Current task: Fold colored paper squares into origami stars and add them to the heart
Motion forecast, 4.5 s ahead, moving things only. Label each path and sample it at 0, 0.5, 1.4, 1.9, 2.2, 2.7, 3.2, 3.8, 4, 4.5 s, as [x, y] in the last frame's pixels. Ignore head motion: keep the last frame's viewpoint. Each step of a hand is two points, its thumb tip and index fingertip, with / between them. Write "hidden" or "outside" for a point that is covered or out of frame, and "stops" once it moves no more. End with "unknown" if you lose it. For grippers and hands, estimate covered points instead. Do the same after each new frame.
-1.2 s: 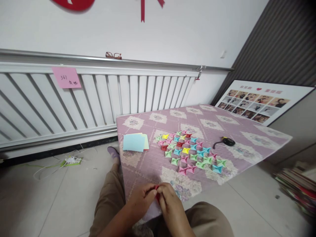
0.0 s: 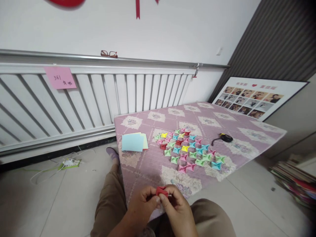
red paper origami star: [161, 192] [161, 194] [159, 198] [159, 199] [157, 199] [156, 195] [156, 195] [159, 199] [160, 199] [157, 196]
left hand: [161, 198]/[161, 200] [161, 199]/[158, 207] [158, 201]/[157, 209] [160, 205]/[162, 212] [156, 199]/[155, 204] [155, 194]/[155, 199] [157, 200]/[156, 206] [159, 205]/[159, 210] [159, 204]/[158, 212] [158, 202]/[156, 210]
right hand: [161, 193]/[161, 197] [162, 194]/[162, 191] [164, 191]/[163, 200] [164, 189]/[163, 200] [160, 191]/[159, 199] [158, 195]/[159, 205] [162, 194]/[161, 204] [163, 191]/[161, 200] [164, 191]/[162, 201] [161, 194]/[159, 202]

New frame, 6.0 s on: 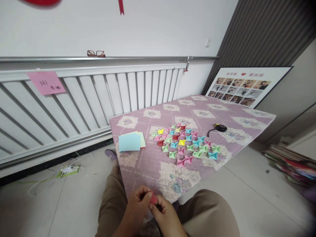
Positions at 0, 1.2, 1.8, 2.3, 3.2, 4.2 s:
red paper origami star: [153, 199] [148, 191] stops
left hand: [151, 193]/[151, 196] [145, 190]/[147, 191] [146, 201]/[149, 192] [146, 200]/[148, 194] [146, 202]/[148, 194] [144, 188]/[145, 188]
right hand: [149, 203]/[151, 208] [153, 188]/[149, 189] [151, 186]/[149, 189] [151, 186]/[148, 187] [150, 186]/[148, 188] [154, 190]/[150, 187]

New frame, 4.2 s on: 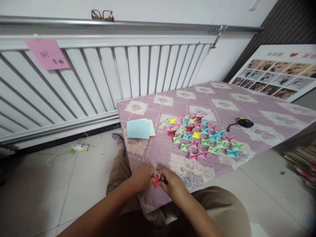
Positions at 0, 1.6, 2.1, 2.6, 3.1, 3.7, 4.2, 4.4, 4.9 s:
left hand: [152, 178]/[154, 178] [154, 182]/[155, 184] [153, 185]/[155, 184] [152, 192]/[158, 183] [152, 191]/[158, 183] [153, 192]/[157, 183] [153, 196]/[156, 183] [154, 195]/[156, 182] [153, 179]/[154, 179]
right hand: [163, 182]/[159, 179] [160, 183]/[161, 188] [162, 189]/[157, 184] [166, 191]/[158, 183] [164, 192]/[157, 185] [166, 193]/[156, 181] [156, 198]/[155, 185] [157, 200]/[155, 185] [158, 202]/[154, 184]

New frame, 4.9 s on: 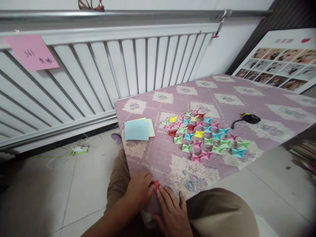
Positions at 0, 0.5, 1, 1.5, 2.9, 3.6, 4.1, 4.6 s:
left hand: [153, 184]/[154, 184] [155, 187]/[154, 182] [154, 189]/[155, 186] [158, 186]/[158, 188] [155, 193]/[157, 196] [154, 189]/[155, 194] [156, 187]/[154, 192] [157, 186]/[153, 190]
right hand: [159, 209]/[155, 190] [162, 201]/[157, 193] [163, 193]/[159, 188] [166, 187]/[163, 189] [164, 192]/[162, 194] [163, 189]/[163, 192] stops

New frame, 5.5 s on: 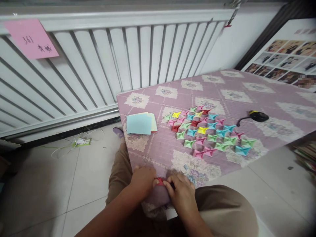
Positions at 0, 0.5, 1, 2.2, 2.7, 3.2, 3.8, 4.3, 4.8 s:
left hand: [157, 179]/[154, 178] [157, 180]/[154, 178] [155, 183]/[155, 182] [152, 198]/[158, 184] [150, 188]/[155, 186] [156, 184]/[158, 187] [154, 178]/[156, 180] [153, 178]/[156, 178] [152, 180]/[157, 176]
right hand: [165, 180]/[168, 184] [167, 181]/[167, 182] [161, 192]/[158, 182] [167, 188]/[162, 183] [164, 188]/[163, 188] [164, 186]/[162, 190] [173, 182]/[172, 184] [172, 182]/[171, 182] [176, 179]/[174, 177]

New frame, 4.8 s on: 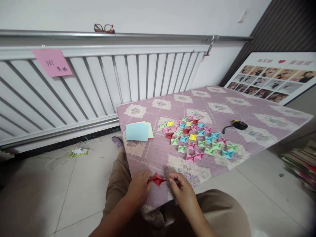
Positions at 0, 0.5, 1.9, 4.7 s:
red paper origami star: [157, 180] [159, 180] hidden [221, 152]
right hand: [170, 178]/[168, 177] [167, 176]/[163, 172] [260, 172]/[254, 178] [167, 157]/[167, 162]

